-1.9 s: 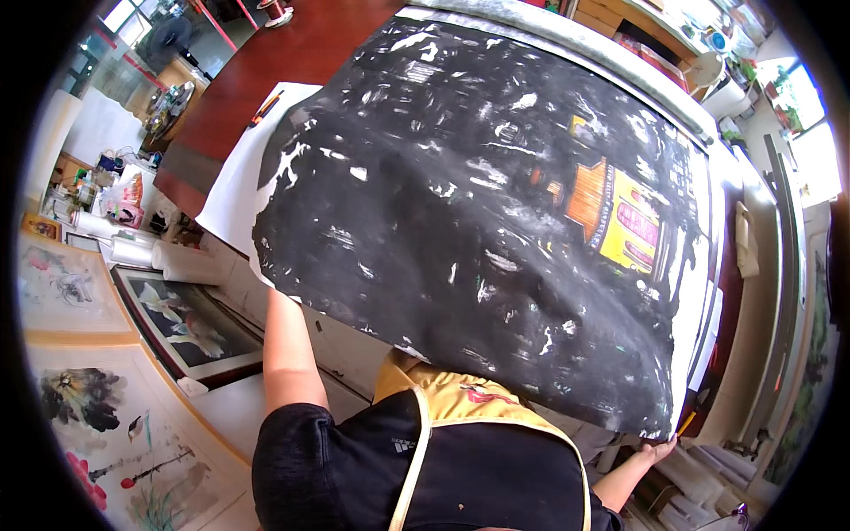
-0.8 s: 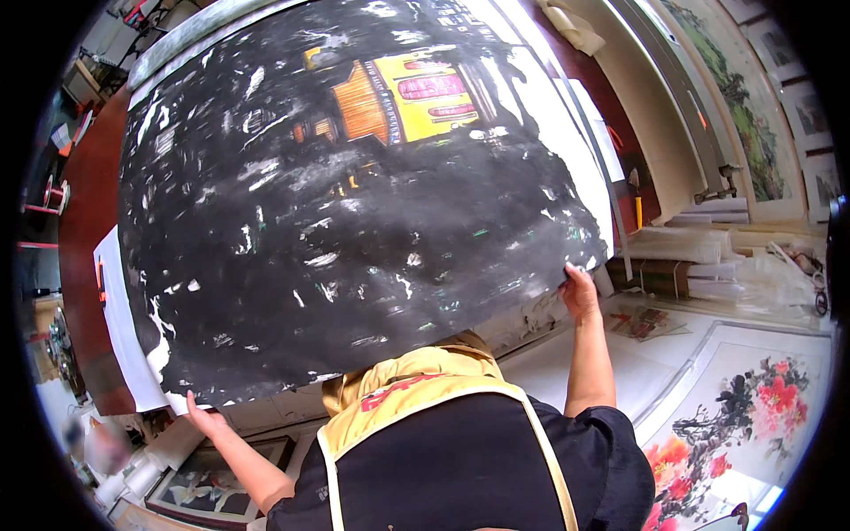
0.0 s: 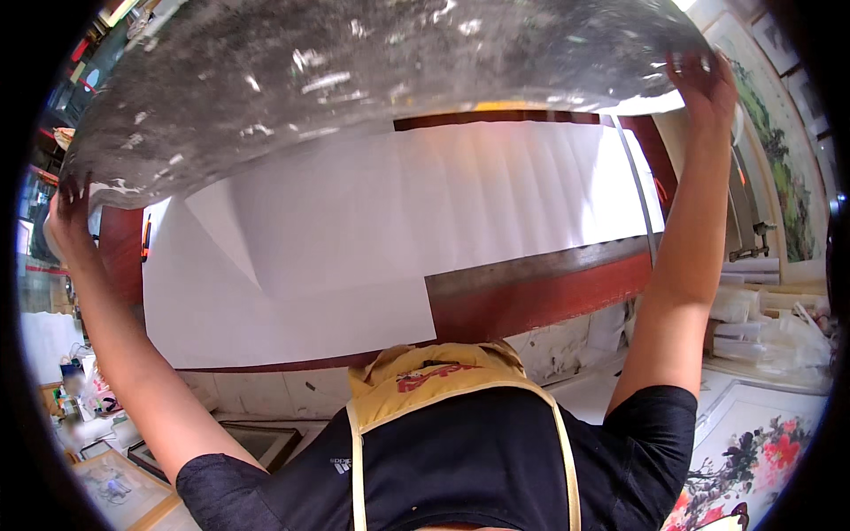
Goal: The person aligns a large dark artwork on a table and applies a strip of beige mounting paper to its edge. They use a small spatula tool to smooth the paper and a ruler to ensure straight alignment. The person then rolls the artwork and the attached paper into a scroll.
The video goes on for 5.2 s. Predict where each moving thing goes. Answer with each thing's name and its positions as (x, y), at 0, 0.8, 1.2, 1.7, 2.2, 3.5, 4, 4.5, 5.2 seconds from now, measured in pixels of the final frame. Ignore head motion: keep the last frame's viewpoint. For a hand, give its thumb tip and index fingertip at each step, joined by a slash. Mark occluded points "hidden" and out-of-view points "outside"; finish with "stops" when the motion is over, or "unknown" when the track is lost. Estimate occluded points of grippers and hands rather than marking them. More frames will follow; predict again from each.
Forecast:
large black painting: (385, 66) (360, 114) (364, 109) (354, 99) (346, 117) (357, 114) (383, 111) stops
long steel ruler: (634, 166) (634, 166) (634, 166) (634, 166) (634, 166) (634, 166) (634, 166) (634, 166) (644, 139)
left hand: (60, 191)/(63, 177) (185, 291)/(187, 279) (251, 287)/(248, 267) (219, 275)/(208, 273) (188, 286)/(172, 304) (338, 238)/(308, 209) (320, 249)/(293, 217) (308, 262)/(291, 229) (399, 259)/(388, 215)
right hand: (720, 62)/(715, 59) (574, 203)/(571, 202) (582, 200)/(581, 203) (596, 197)/(590, 194) (589, 193)/(591, 200) (599, 200)/(599, 205) (571, 221)/(588, 213) (564, 245)/(583, 228) (654, 258)/(666, 247)

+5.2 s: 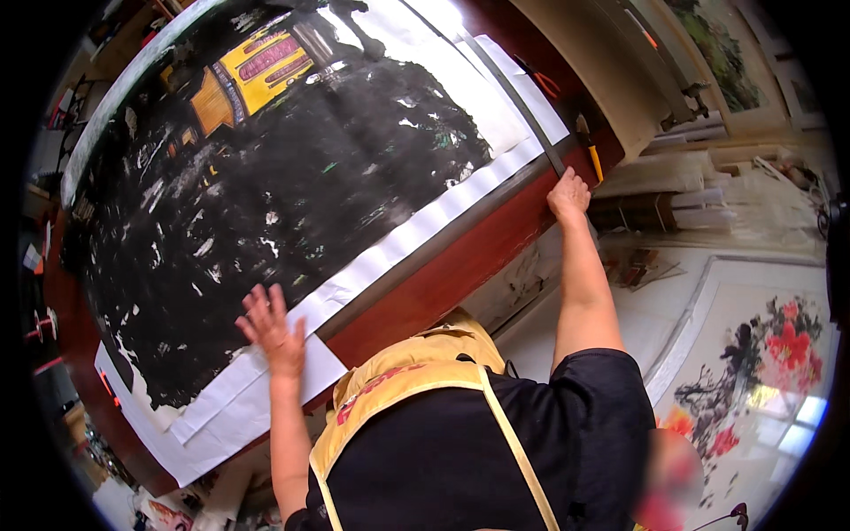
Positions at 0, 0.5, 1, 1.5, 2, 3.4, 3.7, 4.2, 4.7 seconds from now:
long steel ruler: (498, 73) (506, 80) (557, 62) outside (261, 236) (330, 235) (331, 237) (330, 247) (330, 247)
left hand: (302, 317)/(273, 288) (446, 255)/(438, 212) (446, 259)/(440, 219) (450, 239)/(446, 238) (458, 231)/(452, 231) (311, 289)/(286, 270) (319, 294)/(293, 273) unknown
right hand: (558, 188)/(568, 170) (551, 172)/(559, 155) (589, 150)/(600, 153) (567, 133)/(584, 129) (427, 156)/(433, 137) (466, 163)/(454, 142) (469, 173)/(458, 141) (498, 151)/(513, 115) (503, 144)/(501, 115)

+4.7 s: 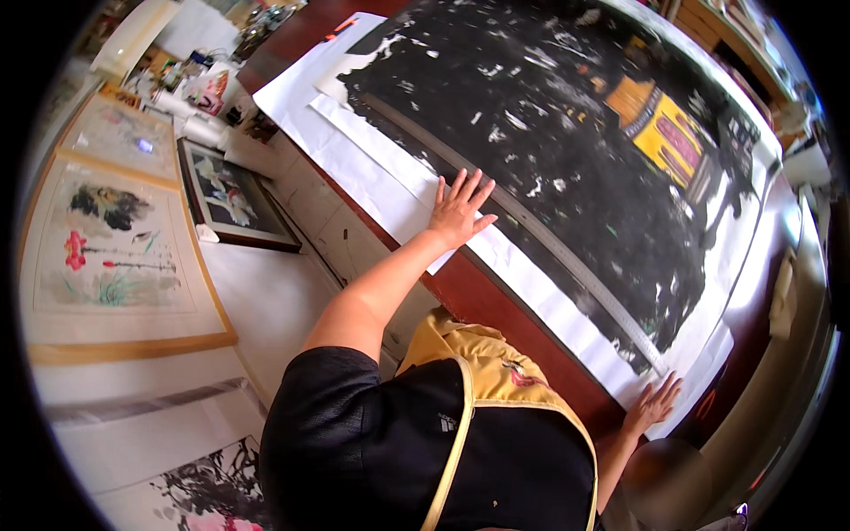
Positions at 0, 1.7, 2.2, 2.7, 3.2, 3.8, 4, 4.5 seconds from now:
orange-handled pliers: (709, 397) (714, 387) (714, 377) (696, 382) (691, 388) stops
beige mounting paper strip: (782, 299) (782, 299) (782, 299) (782, 299) (788, 293) (761, 237) (673, 226) (562, 260)
left hand: (491, 219)/(490, 183) (541, 295)/(561, 270) (547, 316)/(571, 295) (546, 315)/(571, 294) (531, 323)/(552, 288) (590, 316)/(593, 259) (619, 252)/(618, 235) (413, 275)/(483, 247)
right hand: (650, 383)/(675, 374) (703, 393)/(712, 394) (702, 388)/(711, 379) (685, 383)/(698, 384) (756, 304)/(767, 304) (704, 307)/(719, 292) (580, 332)/(587, 319) (675, 332)/(645, 258)

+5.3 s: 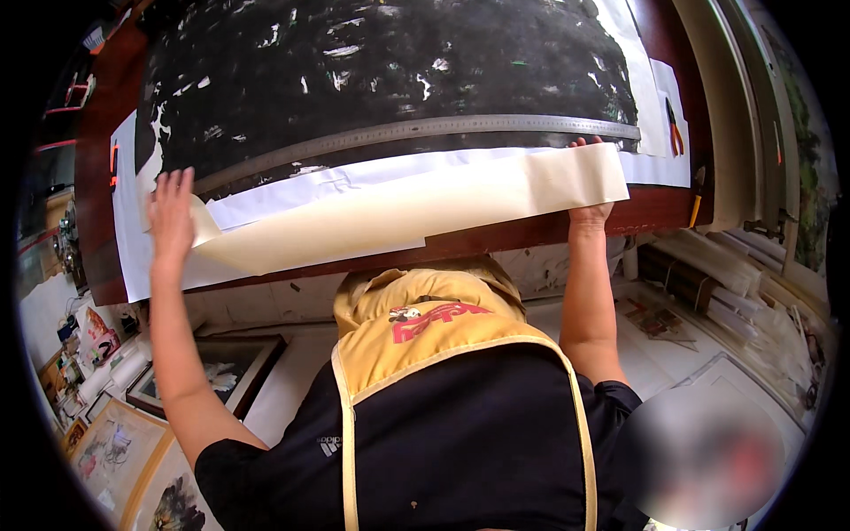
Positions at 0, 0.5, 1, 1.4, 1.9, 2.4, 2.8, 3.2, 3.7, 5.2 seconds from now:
beige mounting paper strip: (405, 210) (474, 190) (539, 180) (566, 167) (568, 167) (557, 163) (467, 171) (474, 177) (404, 176) (255, 215)
left hand: (186, 208)/(185, 170) (334, 225)/(322, 188) (310, 190)/(303, 191) (339, 165)/(331, 166) (336, 170)/(325, 166) (354, 165)/(347, 145) (532, 182)/(531, 142) (531, 183)/(531, 144) (368, 204)/(338, 210) (156, 251)/(147, 281)
right hand: (614, 162)/(595, 137) (667, 206)/(647, 171) (656, 186)/(657, 180) (662, 170)/(661, 173) (654, 170)/(653, 175) (654, 172)/(655, 176) (656, 169)/(659, 175) (608, 149)/(605, 134) (524, 161)/(534, 136) (543, 172)/(557, 145)

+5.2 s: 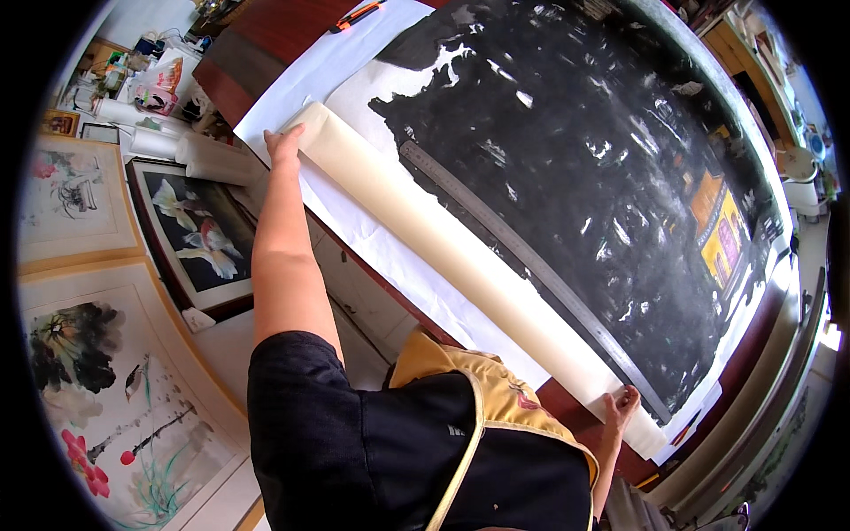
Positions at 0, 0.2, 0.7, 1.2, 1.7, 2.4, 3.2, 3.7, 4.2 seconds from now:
beige mounting paper strip: (471, 272) (471, 271) (505, 307) (600, 385) (618, 412) (627, 421) (635, 425) (625, 421) (625, 422)
left hand: (304, 125)/(265, 130) (307, 134)/(272, 121) (533, 260)/(546, 240) (592, 402)/(615, 387) (624, 438)/(647, 432) (621, 440)/(645, 434) unknown
right hand: (605, 394)/(626, 386) (605, 397)/(627, 389) (597, 386)/(622, 376) (617, 402)/(629, 395) (648, 439)/(662, 441) (651, 445)/(649, 447) stops

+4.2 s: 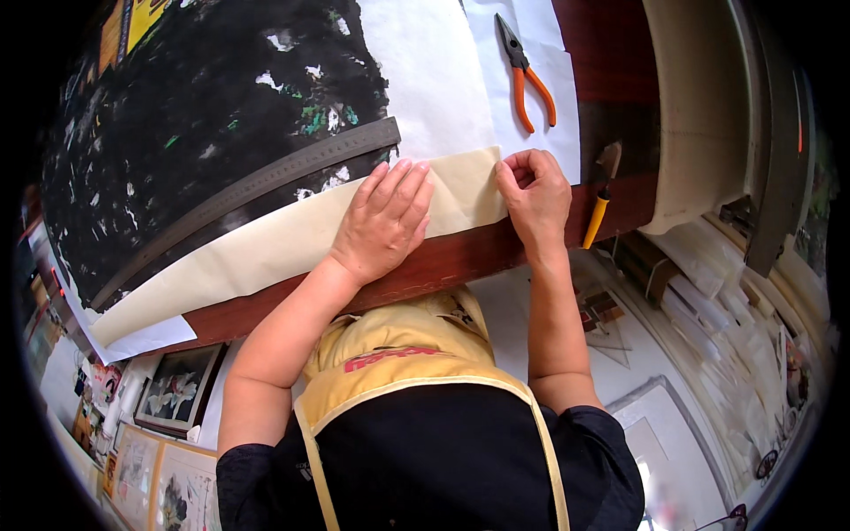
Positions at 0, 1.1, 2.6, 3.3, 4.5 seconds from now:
beige mounting paper strip: (292, 242) (294, 239) (287, 241) (283, 244) (254, 260)
yellow-handled spatula iron: (602, 198) (602, 198) (526, 184) (515, 171) (533, 169)
left hand: (416, 216)/(434, 180) (413, 212)/(448, 184) (413, 212)/(453, 184) (419, 218)/(443, 184) (285, 239)/(254, 225)
right hand: (502, 165)/(508, 171) (497, 163)/(505, 165) (536, 193)/(549, 197) (527, 174)/(542, 174) (547, 174)/(555, 168)

